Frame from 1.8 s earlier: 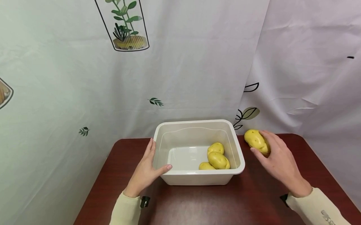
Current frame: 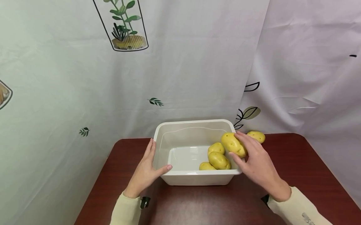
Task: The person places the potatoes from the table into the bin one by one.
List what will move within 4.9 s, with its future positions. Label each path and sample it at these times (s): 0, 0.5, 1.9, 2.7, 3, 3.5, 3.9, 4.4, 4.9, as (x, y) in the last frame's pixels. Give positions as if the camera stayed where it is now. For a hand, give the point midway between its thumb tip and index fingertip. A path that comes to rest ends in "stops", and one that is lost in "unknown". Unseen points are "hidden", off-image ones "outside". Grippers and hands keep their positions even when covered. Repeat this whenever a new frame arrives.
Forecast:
large oval yellow potato: (234, 145) (227, 148) (219, 161) (218, 166) stops
right hand: (232, 145) (225, 148) (217, 154) (232, 146) (237, 144) (244, 142) (250, 141) (253, 140) (253, 139)

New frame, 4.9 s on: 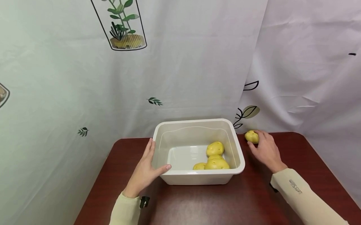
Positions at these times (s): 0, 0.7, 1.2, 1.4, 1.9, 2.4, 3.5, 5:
smaller yellow potato: (254, 137) (253, 136) (252, 136) (252, 136) (253, 136) (252, 136) (252, 134) (240, 129)
right hand: (253, 138) (252, 136) (252, 136) (253, 136) (253, 136) (253, 136) (252, 134) (238, 130)

